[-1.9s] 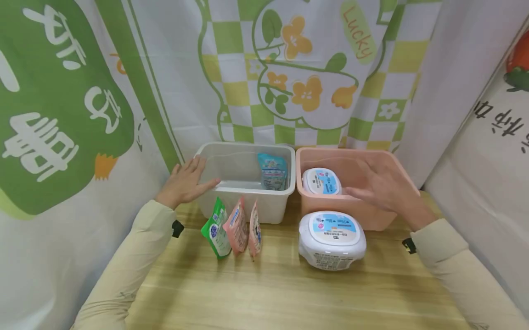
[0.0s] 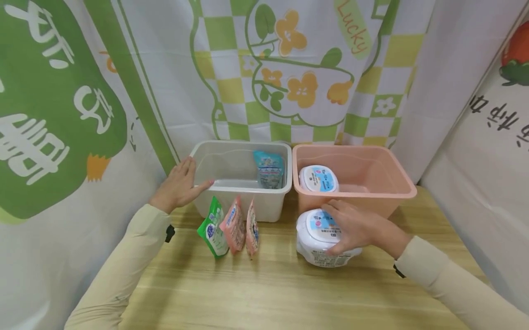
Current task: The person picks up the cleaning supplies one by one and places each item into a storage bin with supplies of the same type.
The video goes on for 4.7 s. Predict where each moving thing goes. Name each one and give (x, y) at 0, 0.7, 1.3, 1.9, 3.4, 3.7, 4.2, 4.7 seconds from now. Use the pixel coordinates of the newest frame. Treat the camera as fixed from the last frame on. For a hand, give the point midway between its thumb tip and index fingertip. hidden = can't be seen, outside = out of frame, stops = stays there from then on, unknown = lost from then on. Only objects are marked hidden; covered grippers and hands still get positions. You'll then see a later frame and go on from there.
white plastic tub with blue label: (329, 238) (328, 239) (329, 238) (330, 241) (354, 230) (361, 222) (368, 201) (371, 174)
right hand: (315, 226) (313, 228) (311, 228) (312, 230) (332, 216) (339, 209) (345, 190) (352, 164)

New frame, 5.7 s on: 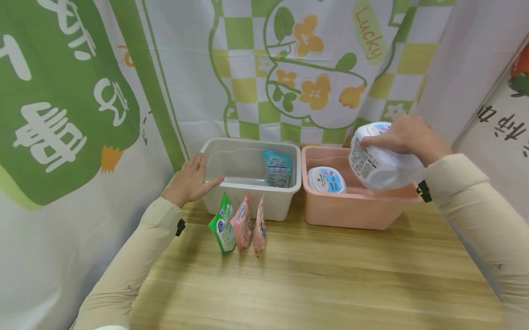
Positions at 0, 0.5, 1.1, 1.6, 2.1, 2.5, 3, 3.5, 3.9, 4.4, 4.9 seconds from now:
white plastic tub with blue label: (385, 158) (381, 163) (376, 168) (373, 172) (369, 174) (367, 177) (366, 179) (366, 181) stops
right hand: (367, 142) (362, 150) (360, 157) (359, 162) (355, 168) (354, 171) (354, 176) (357, 181) (354, 181) stops

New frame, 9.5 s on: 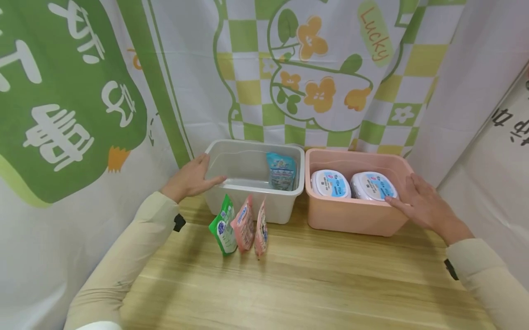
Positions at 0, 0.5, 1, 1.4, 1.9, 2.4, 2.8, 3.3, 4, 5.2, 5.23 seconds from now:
green refill pouch: (223, 227) (223, 227) (223, 227) (223, 227) (223, 227) (223, 227) (225, 227) (225, 227) (220, 226) (212, 210) (212, 209)
left hand: (211, 165) (211, 168) (207, 180) (207, 193) (211, 205) (215, 214) (217, 219) (217, 219) (213, 217) (205, 200) (205, 199)

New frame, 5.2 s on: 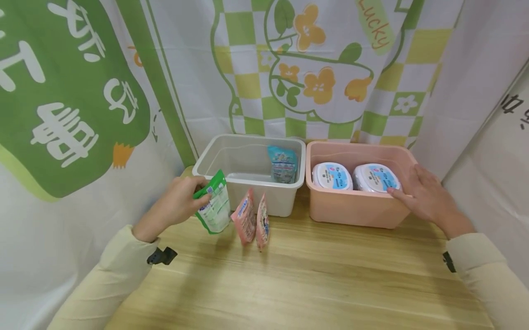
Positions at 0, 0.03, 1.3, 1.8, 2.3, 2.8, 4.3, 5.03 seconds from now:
green refill pouch: (213, 204) (213, 203) (208, 169) (210, 153) (214, 143) (217, 139) (224, 156) (225, 161)
left hand: (205, 194) (205, 193) (200, 159) (202, 141) (206, 130) (209, 126) (215, 145) (217, 155)

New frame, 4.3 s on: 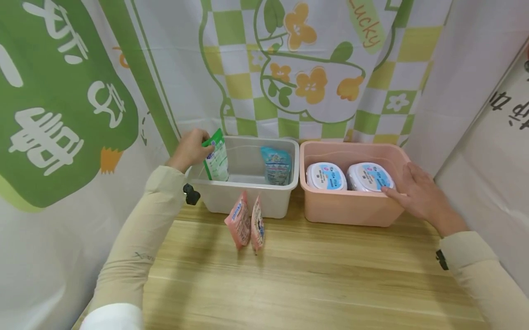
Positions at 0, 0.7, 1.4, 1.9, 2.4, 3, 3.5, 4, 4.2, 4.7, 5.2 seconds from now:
green refill pouch: (216, 159) (217, 163) (218, 167) stops
left hand: (207, 147) (209, 157) (209, 162) (210, 166) (211, 168) (210, 170) (207, 168) (204, 169) (207, 170) (214, 179) (222, 195)

